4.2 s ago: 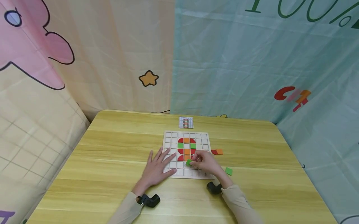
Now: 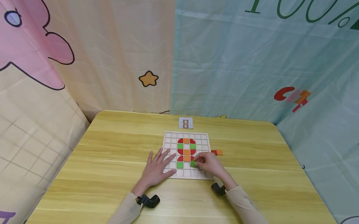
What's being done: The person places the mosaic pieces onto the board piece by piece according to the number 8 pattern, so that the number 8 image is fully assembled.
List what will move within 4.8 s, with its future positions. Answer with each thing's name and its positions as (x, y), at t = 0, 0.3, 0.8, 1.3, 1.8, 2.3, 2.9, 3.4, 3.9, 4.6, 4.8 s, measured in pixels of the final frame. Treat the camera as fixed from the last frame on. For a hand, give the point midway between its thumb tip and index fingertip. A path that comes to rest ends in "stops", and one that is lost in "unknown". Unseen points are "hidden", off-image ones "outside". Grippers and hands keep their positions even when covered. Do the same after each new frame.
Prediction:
red quarter-circle tile: (214, 152) (214, 152) (214, 152) (214, 152) (214, 152) (214, 153) (213, 156) (185, 169) (181, 171) stops
right hand: (193, 164) (193, 165) (193, 166) (194, 166) (211, 154) (214, 155) (212, 159) (185, 171) (179, 171) stops

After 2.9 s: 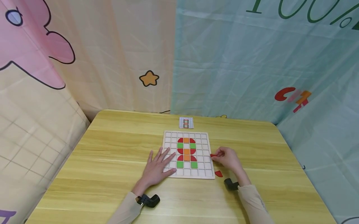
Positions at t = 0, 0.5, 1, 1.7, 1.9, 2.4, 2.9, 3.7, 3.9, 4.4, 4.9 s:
red quarter-circle tile: (213, 156) (185, 168) (181, 171) stops
orange square tile: (220, 152) (220, 152) (220, 152) (220, 152) (220, 152) (220, 152) (220, 152) (218, 155) (218, 156) (213, 156) (194, 167)
right hand: (212, 159) (185, 171) (180, 171) (180, 172) (182, 171) (206, 154) (218, 149) (216, 156) (216, 157) (212, 158) (194, 168)

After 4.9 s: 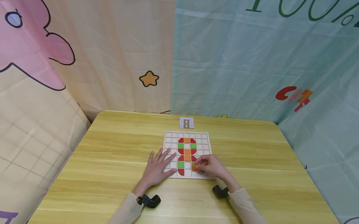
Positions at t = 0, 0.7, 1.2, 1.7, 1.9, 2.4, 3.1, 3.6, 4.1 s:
orange square tile: (195, 167) (188, 172) stops
red quarter-circle tile: (219, 174) (219, 174) (219, 174) (220, 173) (220, 173) (221, 172) (221, 169) (220, 171) (202, 170)
right hand: (194, 168) (188, 172) (187, 175) (202, 171) (211, 172) (219, 176) (220, 172) (219, 173) (204, 170)

